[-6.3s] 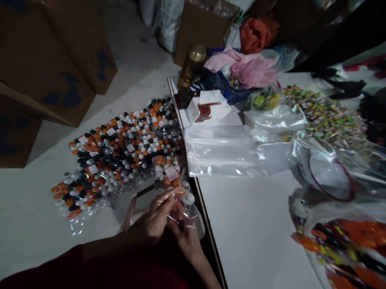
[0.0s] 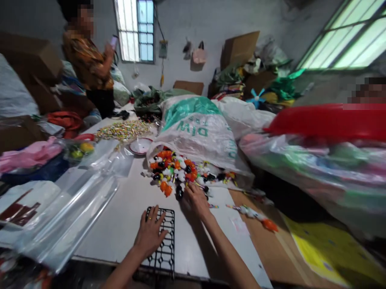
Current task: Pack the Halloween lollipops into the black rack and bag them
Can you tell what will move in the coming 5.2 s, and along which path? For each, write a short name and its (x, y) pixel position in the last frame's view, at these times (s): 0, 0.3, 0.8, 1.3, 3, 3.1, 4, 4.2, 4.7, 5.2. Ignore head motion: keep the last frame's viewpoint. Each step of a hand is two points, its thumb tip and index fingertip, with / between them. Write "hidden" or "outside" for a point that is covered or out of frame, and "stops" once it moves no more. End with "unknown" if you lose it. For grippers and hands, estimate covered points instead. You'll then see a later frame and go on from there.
orange pumpkin lollipop: hidden hidden hidden (141, 199) (160, 201) stops
orange pumpkin lollipop: hidden hidden (191, 200) (178, 206) (170, 202) stops
orange pumpkin lollipop: hidden hidden hidden (169, 193) (193, 208) (186, 209) (179, 206) stops
white ghost lollipop with green collar: hidden hidden hidden hidden (158, 174) (144, 202) (152, 205) stops
white ghost lollipop with yellow collar: hidden hidden hidden hidden hidden hidden hidden hidden (185, 175) (194, 185)
left hand: (164, 229)/(166, 213) (163, 193)/(164, 186) (174, 174)/(176, 167) (155, 203)/(154, 203) (156, 173)/(154, 170) (139, 197)/(137, 197) (150, 210)/(150, 211) (152, 210)/(151, 212) (160, 163)/(160, 162) (137, 195)/(134, 192)
right hand: (188, 194)/(183, 188) (179, 207)/(176, 200) (195, 196)/(190, 191) (168, 208)/(171, 208) (178, 211)/(180, 212) (175, 212)/(176, 214) (177, 208)/(176, 210) (172, 184)/(170, 183) (171, 182)/(174, 180) (188, 196)/(190, 194)

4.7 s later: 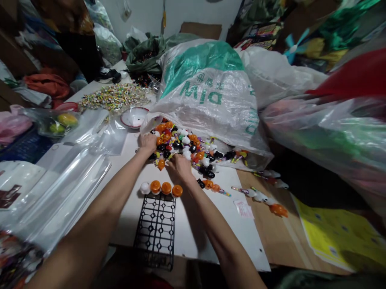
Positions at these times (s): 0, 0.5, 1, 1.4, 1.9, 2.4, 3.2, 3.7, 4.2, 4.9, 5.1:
orange pumpkin lollipop: hidden (123, 179) (130, 192) (142, 201) (142, 199) (150, 205) (158, 198) (154, 205) stops
white ghost lollipop with yellow collar: (186, 154) (196, 168) (175, 205) (163, 198) (165, 202) (164, 203) (170, 203) (165, 205) (166, 233) (135, 223) (141, 212)
left hand: (156, 140)/(156, 139) (130, 178)/(127, 174) (126, 188)/(130, 187) (151, 204)/(149, 200) (151, 202)/(150, 199) (150, 206)/(151, 204) (154, 205)/(154, 202) (151, 197)/(151, 183) (117, 197)/(119, 190) (153, 155)/(155, 153) (161, 156)/(162, 153)
right hand: (170, 163)/(174, 160) (188, 181)/(191, 178) (161, 209)/(162, 205) (163, 208)/(160, 205) (163, 207)/(161, 207) (163, 207)/(161, 206) (164, 211)/(165, 208) (172, 214)/(172, 209) (178, 236)/(178, 230) (146, 231)/(139, 228) (151, 224)/(144, 219)

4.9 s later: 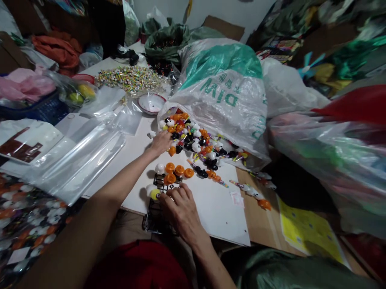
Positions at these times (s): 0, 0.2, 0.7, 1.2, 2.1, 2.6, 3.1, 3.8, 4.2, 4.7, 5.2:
black plastic grid rack: (162, 209) (162, 209) (162, 203) (169, 203) (177, 205) (183, 205) (187, 205) (164, 211) (173, 208) stops
white ghost lollipop with yellow collar: (153, 192) (159, 184) (165, 181) (170, 178) hidden hidden hidden (159, 181) (159, 181) hidden hidden
black lollipop with yellow collar: hidden hidden (144, 179) (156, 167) (161, 172) (164, 174) (174, 174) (148, 179) (151, 182) hidden hidden
black lollipop: (201, 173) (201, 173) (201, 173) (201, 173) (201, 173) (201, 173) (201, 173) (201, 173) (199, 182) (197, 198) (173, 184)
left hand: (169, 140)/(170, 138) (174, 143)/(176, 140) (134, 180)/(132, 181) (162, 174)/(163, 173) unknown
right hand: (165, 198)/(159, 195) (170, 193)/(164, 189) (164, 179)/(159, 185) (173, 173)/(170, 176) (173, 173)/(174, 179) (176, 172)/(179, 176) (180, 170)/(180, 174) (176, 193)/(176, 188) (194, 169)/(193, 163) (199, 197)/(198, 195) (175, 188)/(172, 183)

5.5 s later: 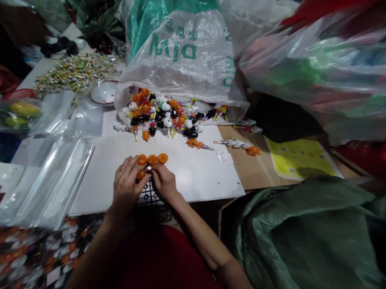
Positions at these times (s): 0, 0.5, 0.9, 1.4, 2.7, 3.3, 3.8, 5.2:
white ghost lollipop: hidden hidden hidden (174, 157) (147, 173) (147, 168) stops
left hand: (148, 173)/(145, 166) (143, 170)/(141, 163) (143, 168)/(140, 165) (141, 168)/(140, 165) (138, 167)/(136, 161) (155, 157)/(153, 154) (159, 158)/(163, 152) (156, 170)/(155, 165)
right hand: (154, 171)/(148, 170) (171, 166)/(165, 161) (207, 127)/(202, 124) (175, 158)/(171, 155) (148, 176)/(147, 173) (174, 141)/(171, 138) (170, 173)/(168, 171) unknown

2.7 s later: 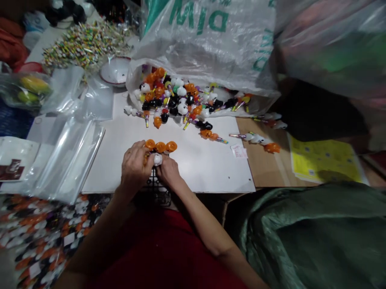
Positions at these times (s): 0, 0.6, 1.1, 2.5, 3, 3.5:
left hand: (151, 154)/(150, 148) (169, 145)/(167, 142) (173, 146)/(178, 140) (169, 158)/(168, 153) (166, 156)/(171, 147) (159, 153)/(163, 150)
right hand: (159, 163)/(157, 160) (189, 129)/(185, 126) (183, 163)/(181, 161) unknown

